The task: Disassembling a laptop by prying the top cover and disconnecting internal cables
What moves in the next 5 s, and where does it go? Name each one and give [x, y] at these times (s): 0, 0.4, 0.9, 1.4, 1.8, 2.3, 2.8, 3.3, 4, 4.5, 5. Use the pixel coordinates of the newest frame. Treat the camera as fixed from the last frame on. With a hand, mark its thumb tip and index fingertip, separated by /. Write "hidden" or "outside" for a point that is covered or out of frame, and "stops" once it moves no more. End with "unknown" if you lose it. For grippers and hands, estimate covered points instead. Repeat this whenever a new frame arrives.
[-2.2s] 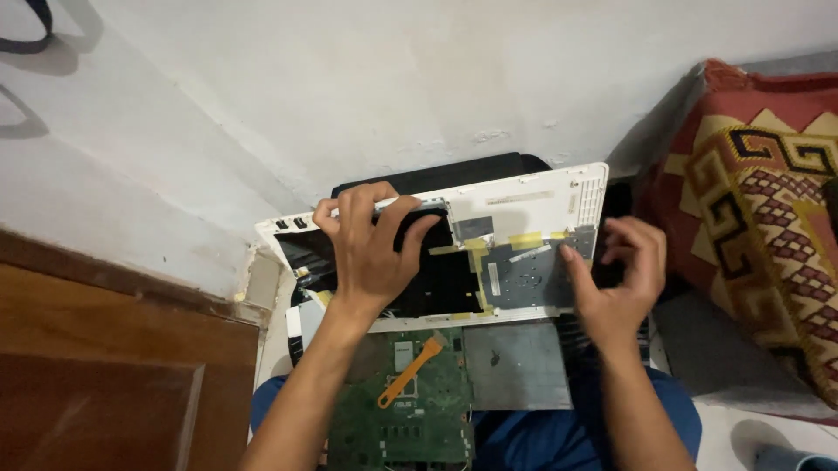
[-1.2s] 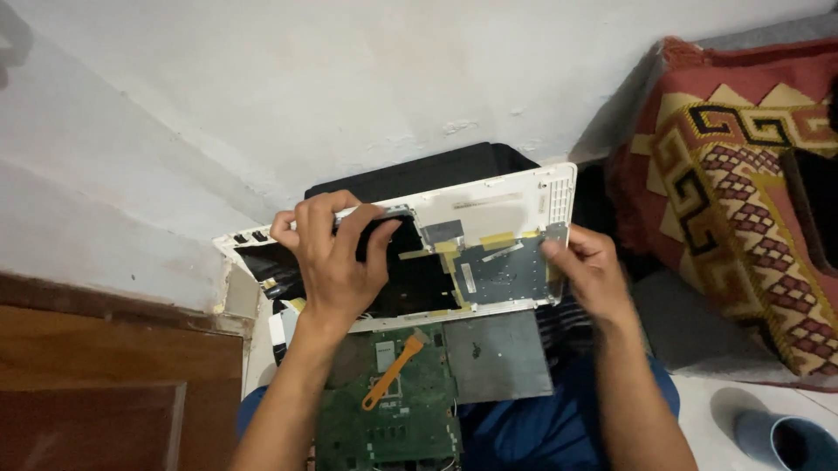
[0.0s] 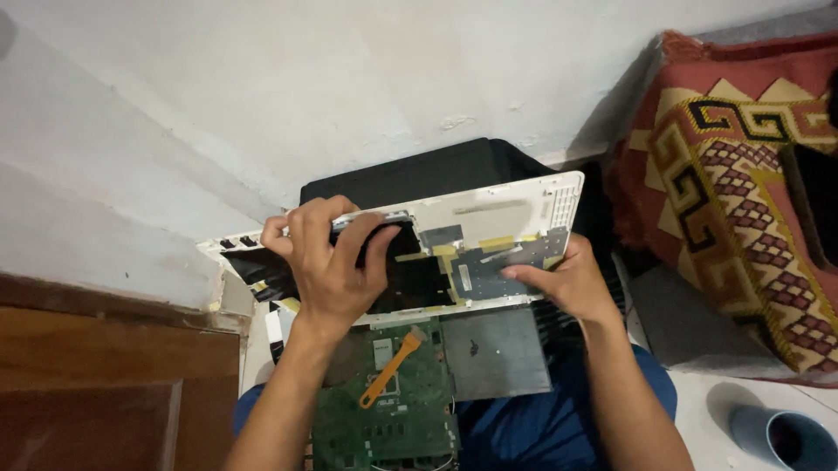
white laptop top cover with keyboard: [406, 262] [406, 265] [407, 266] [408, 268] [407, 268] [390, 273] [365, 277] [349, 301] [343, 303] [308, 323] [283, 331]
left hand: [394, 230]/[379, 218] [394, 232]/[381, 222] [394, 235]/[380, 224] [396, 236]/[382, 227] [394, 238]/[379, 227] [384, 238]/[380, 241] [318, 261]/[291, 238] [291, 269]/[281, 249] [283, 271]/[237, 243] [250, 278]/[217, 282] [236, 287]/[209, 286]
right hand: [496, 274]/[512, 263] [504, 265]/[515, 260] [502, 274]/[512, 259] [503, 280]/[505, 246] [514, 282]/[515, 245] [448, 276]/[460, 252] [390, 258]/[396, 239] [374, 261]/[387, 252] [392, 262]/[393, 249] [319, 281]/[307, 270] [283, 290]/[290, 281]

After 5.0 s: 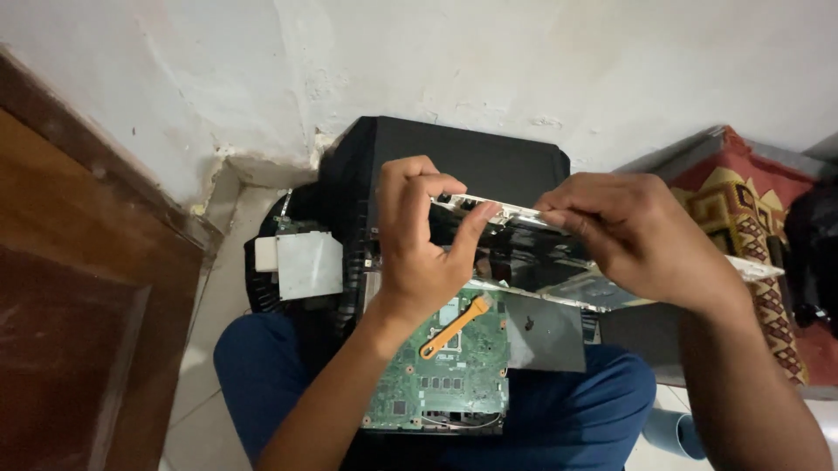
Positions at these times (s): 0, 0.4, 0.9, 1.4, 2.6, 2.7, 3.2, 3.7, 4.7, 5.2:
left hand: [492, 204]/[459, 193] [493, 198]/[461, 185] [495, 193]/[464, 176] [516, 214]/[504, 197] [501, 206]/[484, 220] [502, 203]/[501, 183] [481, 190]/[495, 191] [490, 187]/[499, 193] [554, 221]/[599, 221] [557, 213]/[603, 218]
right hand: [548, 224]/[538, 217] [551, 212]/[538, 213] [547, 201]/[553, 230] [547, 194]/[540, 215] [535, 200]/[528, 216] [532, 204]/[521, 220] [590, 222]/[582, 233] [626, 227]/[603, 236] [627, 221]/[599, 230] [628, 223]/[603, 213]

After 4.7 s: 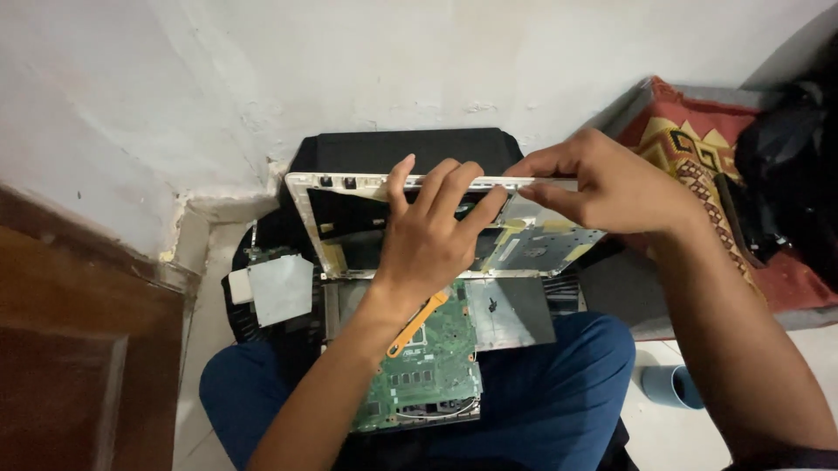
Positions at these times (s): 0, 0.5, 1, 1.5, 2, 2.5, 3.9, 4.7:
white laptop top cover with keyboard: [461, 232] [464, 229] [464, 232] [462, 232] [464, 224] [469, 224] [480, 236] [480, 235]
left hand: [463, 200]/[501, 192] [463, 192]/[502, 189] [462, 200]/[500, 193] [472, 190]/[491, 170] [494, 180]/[485, 184] [480, 176]/[492, 177] [498, 230]/[498, 215] [496, 241]/[499, 220]
right hand: [517, 187]/[497, 201] [521, 188]/[499, 183] [525, 188]/[507, 179] [530, 192]/[498, 179] [524, 195]/[505, 162] [513, 291]/[514, 285] [526, 259]/[533, 259] [533, 259]/[523, 260]

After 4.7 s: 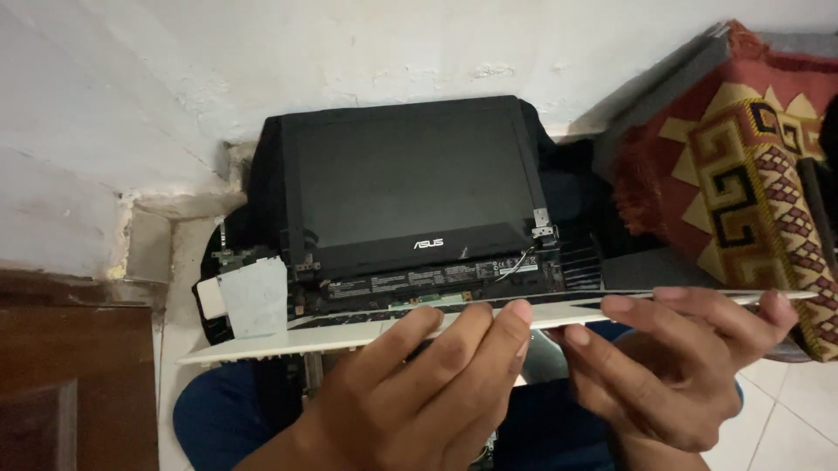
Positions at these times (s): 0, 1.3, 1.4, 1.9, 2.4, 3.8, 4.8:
white laptop top cover with keyboard: [498, 321] [495, 323] [493, 325] [495, 329] [496, 317] [441, 276] [442, 228]
left hand: [529, 369]/[532, 323] [519, 365]/[525, 341] [519, 367]/[526, 343] [535, 373]/[529, 354] [535, 376]/[533, 329] [326, 250]/[250, 229] [283, 248]/[311, 249]
right hand: [577, 351]/[558, 341] [562, 333]/[583, 341] [550, 335]/[580, 336] [539, 337]/[575, 350] [547, 318]/[567, 317] [502, 203]/[529, 172] [504, 127]/[524, 101]

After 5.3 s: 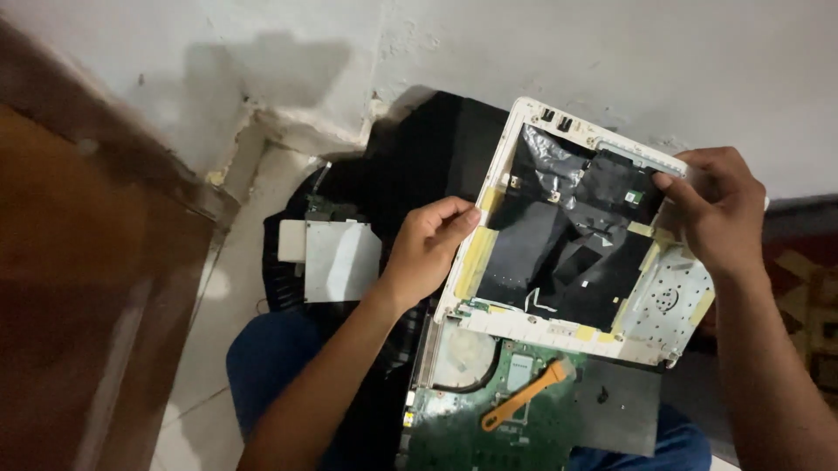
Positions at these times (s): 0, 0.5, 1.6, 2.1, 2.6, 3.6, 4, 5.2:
white laptop top cover with keyboard: [592, 242] [570, 239] [547, 242] [539, 243] [536, 249] [530, 252] [532, 247] [540, 266]
left hand: [478, 214]/[485, 228] [470, 250]/[469, 201] [464, 254]/[467, 212] [474, 282]/[479, 214] [477, 306]/[489, 228] [470, 303]/[482, 232] [470, 301]/[483, 233] [468, 283]/[480, 235]
right hand: [664, 177]/[676, 165] [615, 173]/[626, 163] [512, 323]/[506, 276] [498, 278]/[490, 234] [518, 255]/[519, 252] [512, 256]/[484, 248] [511, 251]/[480, 247] [622, 265]/[655, 237]

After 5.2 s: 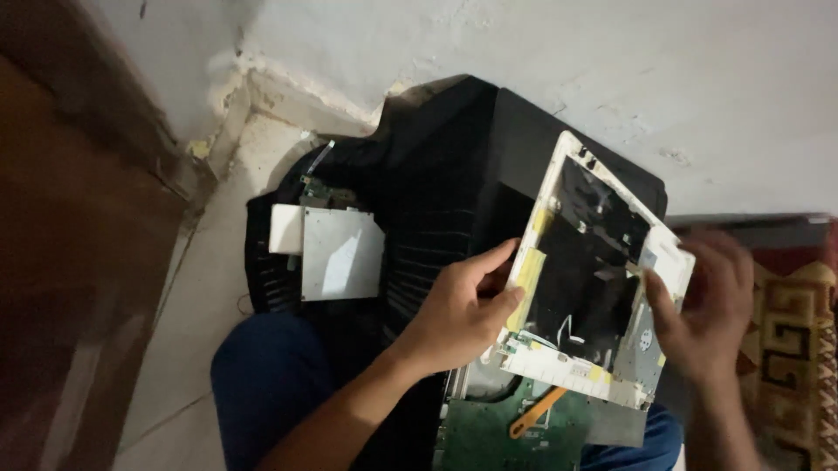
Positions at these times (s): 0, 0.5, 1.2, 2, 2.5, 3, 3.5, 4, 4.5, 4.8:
white laptop top cover with keyboard: [596, 275] [597, 292] [620, 311] [686, 342] [768, 384] [697, 216] [600, 188] [628, 190] [596, 185] [618, 177]
left hand: [520, 289]/[521, 237] [519, 268]/[512, 249] [555, 259]/[493, 281] [548, 259]/[517, 305] [626, 315]/[654, 312] [602, 153]/[568, 147] [515, 114]/[508, 96] [543, 123]/[526, 100] [504, 129]/[493, 102] [522, 125]/[517, 95]
right hand: [650, 273]/[682, 247] [673, 354]/[682, 341] [698, 359]/[707, 350] [764, 395]/[801, 387] [822, 391]/outside [748, 258]/[782, 255] [675, 215]/[687, 211] [708, 221]/[714, 213] [683, 210]/[692, 206] [709, 208]/[713, 205]

